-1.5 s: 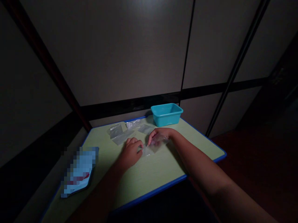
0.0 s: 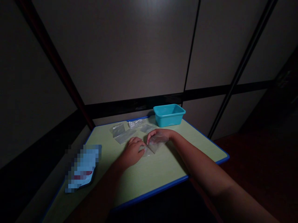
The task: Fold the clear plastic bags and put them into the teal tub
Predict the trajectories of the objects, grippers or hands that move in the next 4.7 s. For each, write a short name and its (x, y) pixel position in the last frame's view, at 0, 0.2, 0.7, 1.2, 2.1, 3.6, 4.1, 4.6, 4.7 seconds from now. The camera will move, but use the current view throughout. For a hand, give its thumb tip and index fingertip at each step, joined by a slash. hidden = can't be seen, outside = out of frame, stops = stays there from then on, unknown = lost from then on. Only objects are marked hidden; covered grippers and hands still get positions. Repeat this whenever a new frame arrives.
clear plastic bag: (153, 146) (152, 145) (147, 145) (144, 144) (138, 148) (135, 150) stops
left hand: (144, 150)/(147, 147) (144, 144)/(145, 144) (138, 131)/(142, 140) (138, 132)/(142, 139) (137, 137)/(135, 138) (131, 145)/(129, 149) (131, 144)/(129, 148) (127, 145)/(126, 149) (127, 146)/(126, 149)
right hand: (152, 145)/(148, 144) (151, 144)/(149, 143) (147, 145)/(147, 145) (145, 145)/(148, 145) (141, 145)/(142, 141) (143, 148)/(138, 141) (144, 147)/(139, 144) (143, 144)/(138, 143) (144, 144)/(137, 143)

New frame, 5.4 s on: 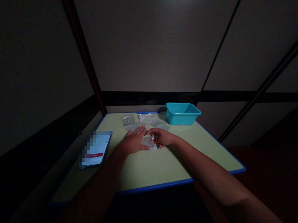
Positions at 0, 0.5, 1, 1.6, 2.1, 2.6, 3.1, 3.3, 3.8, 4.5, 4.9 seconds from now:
left hand: (149, 148)/(146, 128) (142, 149)/(139, 128) (134, 150)/(134, 130) (157, 154)/(150, 129) (157, 153)/(150, 133) (156, 155)/(152, 136) (155, 152)/(149, 133) (155, 150)/(149, 132) (155, 146)/(149, 131) (146, 138)/(142, 128) (147, 139)/(142, 130)
right hand: (153, 142)/(147, 135) (151, 143)/(148, 137) (151, 137)/(150, 137) (150, 138)/(151, 135) (151, 132)/(151, 131) (147, 134)/(147, 139) (148, 134)/(149, 140) (148, 132)/(149, 137) (152, 125)/(150, 131) (153, 124)/(153, 134) (151, 129)/(152, 139)

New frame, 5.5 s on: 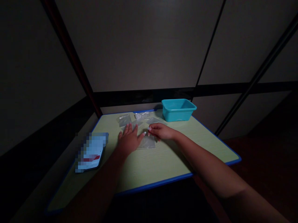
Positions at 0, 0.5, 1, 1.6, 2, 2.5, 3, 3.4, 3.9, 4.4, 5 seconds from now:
clear plastic bag: (146, 142) (142, 143) (143, 142) (146, 141) (147, 139) (147, 138) (148, 138) (148, 140) (145, 149) (146, 149) (148, 146)
left hand: (144, 133)/(137, 125) (131, 119)/(136, 122) (136, 122)/(140, 125) (147, 129)/(147, 127) (146, 128)/(147, 127) (148, 132)/(149, 131) (149, 132)/(148, 134) (151, 133)/(148, 131) (146, 132)/(148, 137) unknown
right hand: (147, 129)/(149, 135) (149, 142)/(152, 134) (151, 144)/(152, 137) (152, 140)/(148, 135) (150, 134)/(147, 128) (150, 128)/(148, 124) (148, 125)/(154, 130) (150, 127)/(154, 130) (148, 131)/(153, 133) (149, 130)/(153, 132) (152, 124)/(155, 128)

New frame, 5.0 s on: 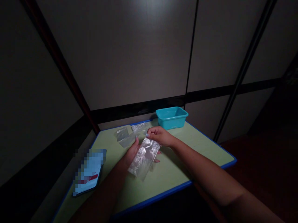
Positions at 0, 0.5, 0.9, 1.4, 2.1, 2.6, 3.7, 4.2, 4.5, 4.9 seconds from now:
clear plastic bag: (144, 159) (143, 160) (146, 154) (147, 154) (150, 149) (150, 144) (194, 145) (216, 150) (221, 153) (224, 158)
teal plastic tub: (172, 118) (172, 118) (172, 118) (172, 118) (172, 118) (172, 118) (172, 118) (173, 117) (175, 116) (162, 127)
left hand: (140, 137)/(156, 146) (142, 138)/(159, 149) (145, 139)/(156, 151) (150, 150)/(152, 151) (152, 158)/(153, 153) (151, 159)/(151, 153) (146, 133)/(144, 134) (162, 115)/(158, 119) (164, 112)/(163, 113) (142, 131)/(140, 130)
right hand: (146, 136)/(150, 139) (146, 137)/(150, 140) (147, 136)/(152, 139) (146, 137)/(151, 140) (149, 133)/(151, 134) (150, 130)/(153, 132) (195, 130)/(195, 131) (219, 134)/(217, 138) (223, 136)/(223, 141) (221, 138)/(222, 143)

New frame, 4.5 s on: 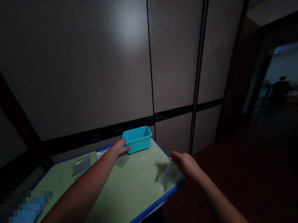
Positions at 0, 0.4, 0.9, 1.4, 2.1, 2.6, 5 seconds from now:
clear plastic bag: (169, 175) (168, 181) (151, 186) (133, 192) outside (91, 198) (97, 193)
teal plastic tub: (137, 140) (113, 158) (84, 198) (77, 202) stops
left hand: (130, 136)/(130, 136) (96, 163)/(97, 160) (68, 208)/(70, 203) unknown
right hand: (171, 158)/(173, 162) (167, 161)/(169, 165) (147, 163)/(151, 166) (127, 167)/(131, 170) (65, 185)/(84, 180) (92, 163)/(98, 164) (107, 184)/(103, 176)

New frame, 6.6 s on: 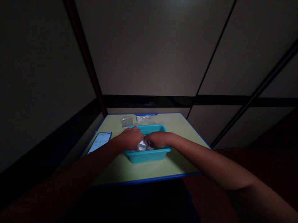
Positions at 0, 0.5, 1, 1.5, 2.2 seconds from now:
left hand: (137, 150)/(140, 142) (140, 144)/(139, 143) (142, 146)/(142, 140) (153, 162)/(149, 153) (153, 165)/(154, 155)
right hand: (151, 148)/(147, 146) (149, 140)/(147, 131) (148, 141)/(150, 139) (148, 143)/(149, 141) (148, 143)/(151, 142)

